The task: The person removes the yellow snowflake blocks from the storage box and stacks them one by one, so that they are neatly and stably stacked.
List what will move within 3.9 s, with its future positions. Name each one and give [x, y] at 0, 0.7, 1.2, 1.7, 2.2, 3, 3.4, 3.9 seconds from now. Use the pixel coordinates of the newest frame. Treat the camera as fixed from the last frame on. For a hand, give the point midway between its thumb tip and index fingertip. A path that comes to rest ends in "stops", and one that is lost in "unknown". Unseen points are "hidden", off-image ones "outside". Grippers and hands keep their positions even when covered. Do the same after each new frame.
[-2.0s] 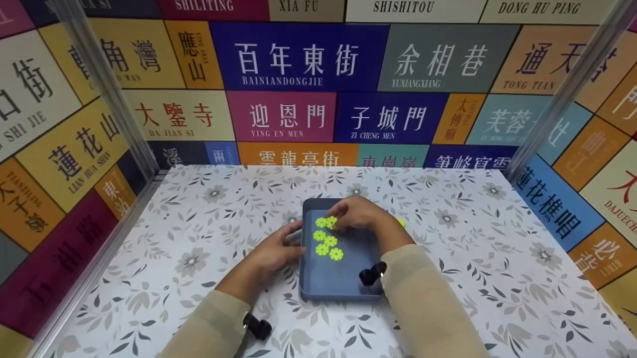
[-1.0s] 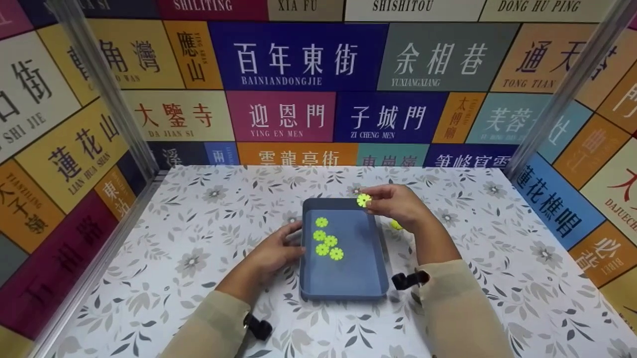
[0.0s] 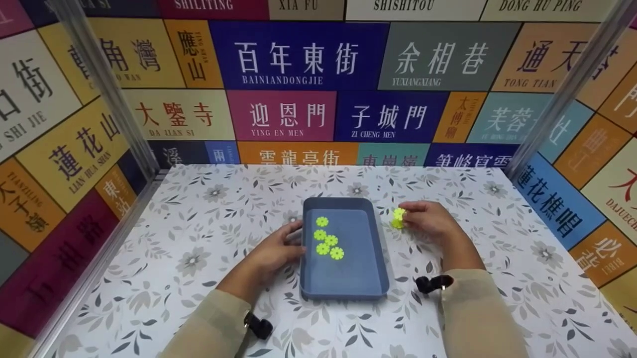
right hand: [407, 206] [407, 212] [408, 213] [406, 206] [391, 198] [340, 210] [335, 220] [337, 231]

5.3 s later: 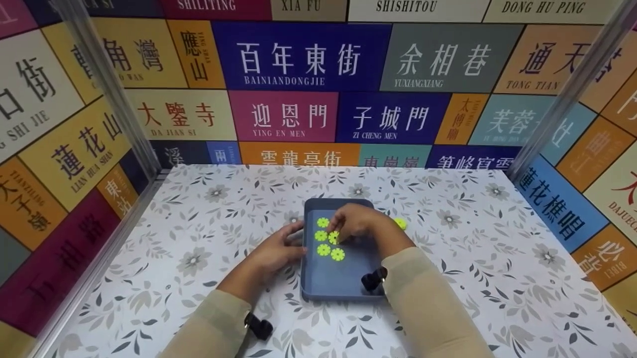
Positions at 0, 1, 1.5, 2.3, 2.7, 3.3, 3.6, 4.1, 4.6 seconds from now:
yellow snowflake block: [333, 238] [362, 211] [381, 211] [401, 217] [400, 221] stops
right hand: [341, 233] [369, 204] [388, 202] [408, 209] [409, 211] [410, 212] [409, 208] [392, 197] [353, 199]

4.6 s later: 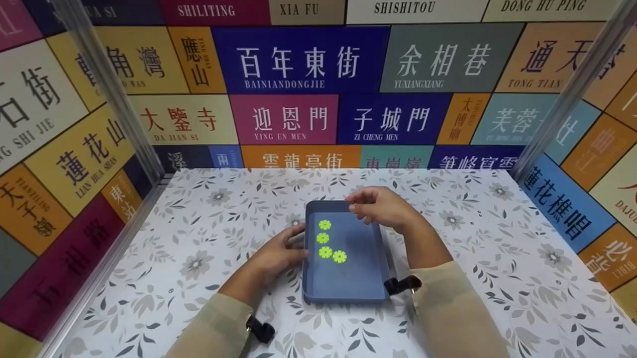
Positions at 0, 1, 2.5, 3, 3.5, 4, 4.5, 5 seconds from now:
yellow snowflake block: [339, 257] [339, 257] [338, 239] [342, 215] [362, 207] [392, 208] [402, 214] [403, 219]
right hand: [355, 201] [342, 244] [343, 231] [349, 208] [370, 200] [399, 200] [410, 205] [412, 210]

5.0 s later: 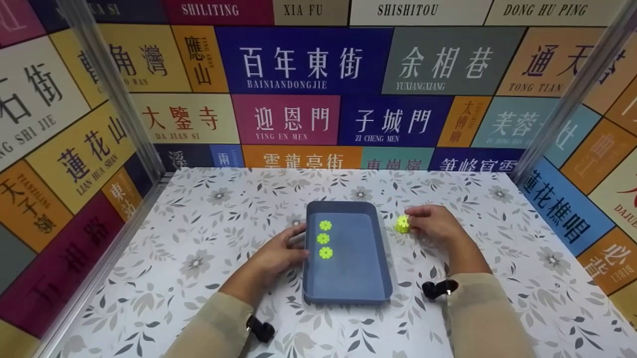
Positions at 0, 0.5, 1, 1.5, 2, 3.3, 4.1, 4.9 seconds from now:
right hand: [412, 212] [413, 213] [412, 208] [393, 202] [374, 204] [331, 214] [332, 219] [335, 220]

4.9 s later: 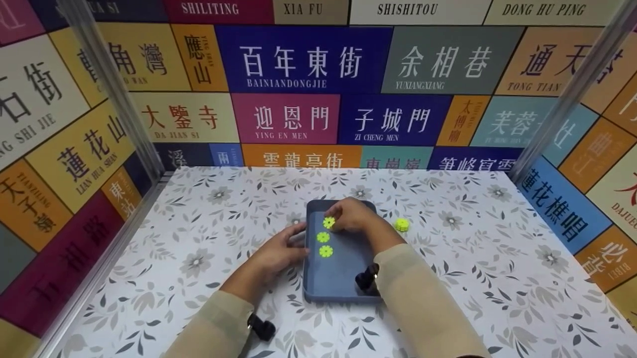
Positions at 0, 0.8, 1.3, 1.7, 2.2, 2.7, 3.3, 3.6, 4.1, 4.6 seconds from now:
yellow snowflake block: [328, 223] [338, 194] [373, 197] [393, 201] [402, 210] [403, 218] [402, 222] stops
right hand: [334, 219] [345, 189] [380, 191] [399, 195] [411, 203] [412, 211] [412, 214] [409, 206] [386, 198] [359, 197]

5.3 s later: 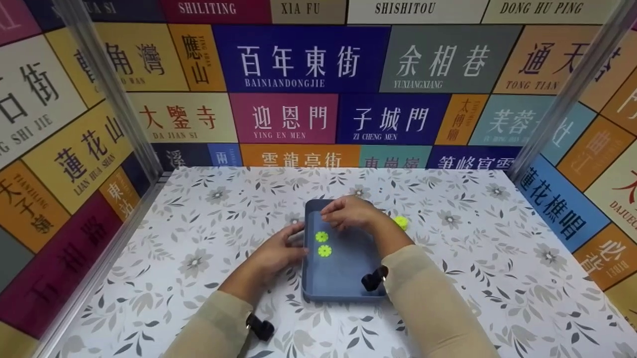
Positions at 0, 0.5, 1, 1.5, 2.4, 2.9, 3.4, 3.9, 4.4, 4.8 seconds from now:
yellow snowflake block: [321, 237] [321, 237] [321, 237] [322, 234] [325, 226] [346, 205] [386, 202] [401, 211] [403, 217] [401, 218]
right hand: [329, 213] [328, 228] [329, 233] [331, 230] [333, 224] [352, 204] [391, 201] [406, 208] [409, 214] [407, 215]

